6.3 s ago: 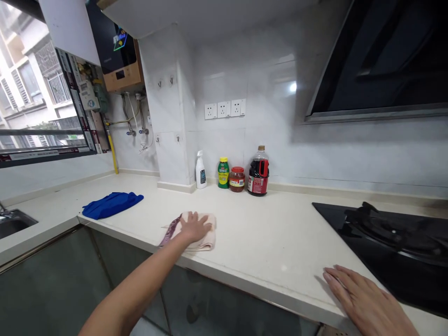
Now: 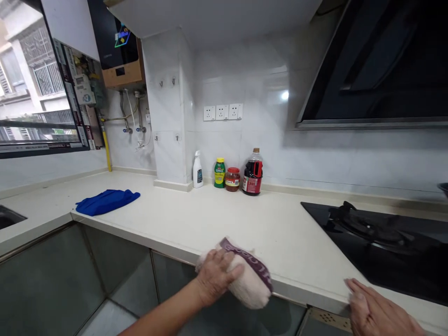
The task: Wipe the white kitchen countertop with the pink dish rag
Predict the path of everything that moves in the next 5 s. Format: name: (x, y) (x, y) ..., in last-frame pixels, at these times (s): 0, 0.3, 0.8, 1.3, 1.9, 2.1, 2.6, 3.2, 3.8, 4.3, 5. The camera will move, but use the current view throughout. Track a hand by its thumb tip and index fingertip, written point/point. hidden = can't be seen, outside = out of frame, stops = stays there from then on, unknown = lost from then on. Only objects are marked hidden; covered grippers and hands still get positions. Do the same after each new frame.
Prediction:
pink dish rag with purple trim: (238, 273) (181, 251) (233, 264) (261, 272) (307, 283) (396, 311) (367, 302) (425, 318) (447, 277) (407, 270) (331, 243)
left hand: (231, 278)/(243, 270) (178, 258)/(187, 242) (233, 277)/(238, 254) (239, 275)/(249, 262) (214, 235)/(213, 233) (216, 236)/(215, 233) stops
right hand: (359, 299)/(348, 282) (360, 296)/(350, 279) (353, 290)/(340, 279) (249, 284)/(249, 261) (302, 303)/(300, 274) (397, 332)/(387, 296) (367, 328)/(351, 284) outside/(400, 299) outside (376, 259)/(381, 251) (315, 238)/(322, 230)

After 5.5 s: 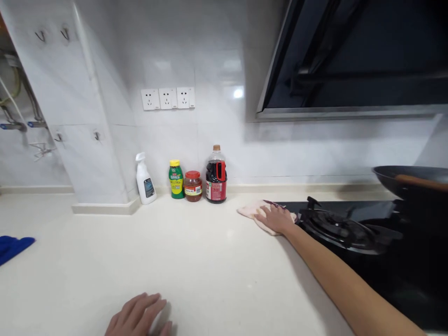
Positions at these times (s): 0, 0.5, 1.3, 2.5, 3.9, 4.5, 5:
pink dish rag with purple trim: (267, 216) (197, 239) (298, 289) outside outside (297, 321) (267, 247)
right hand: (257, 216)/(262, 209) (189, 251)/(187, 232) (289, 294)/(283, 270) outside outside (291, 326)/(280, 291) (250, 242)/(253, 233)

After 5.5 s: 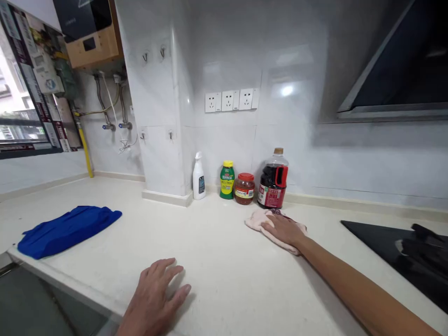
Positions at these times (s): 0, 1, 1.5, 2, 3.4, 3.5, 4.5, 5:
pink dish rag with purple trim: (276, 229) (160, 257) (248, 230) (298, 246) (401, 333) (373, 318) outside outside
left hand: (182, 286)/(183, 272) (166, 273)/(166, 255) (166, 270)/(168, 263) (172, 269)/(172, 262) (173, 268)/(175, 269) (174, 267)/(175, 268) (173, 265)/(173, 271) (176, 270)/(175, 272)
right hand: (263, 224)/(265, 218) (150, 272)/(144, 251) (237, 225)/(237, 219) (268, 234)/(276, 228) (362, 310)/(359, 291) (337, 299)/(343, 283) outside outside

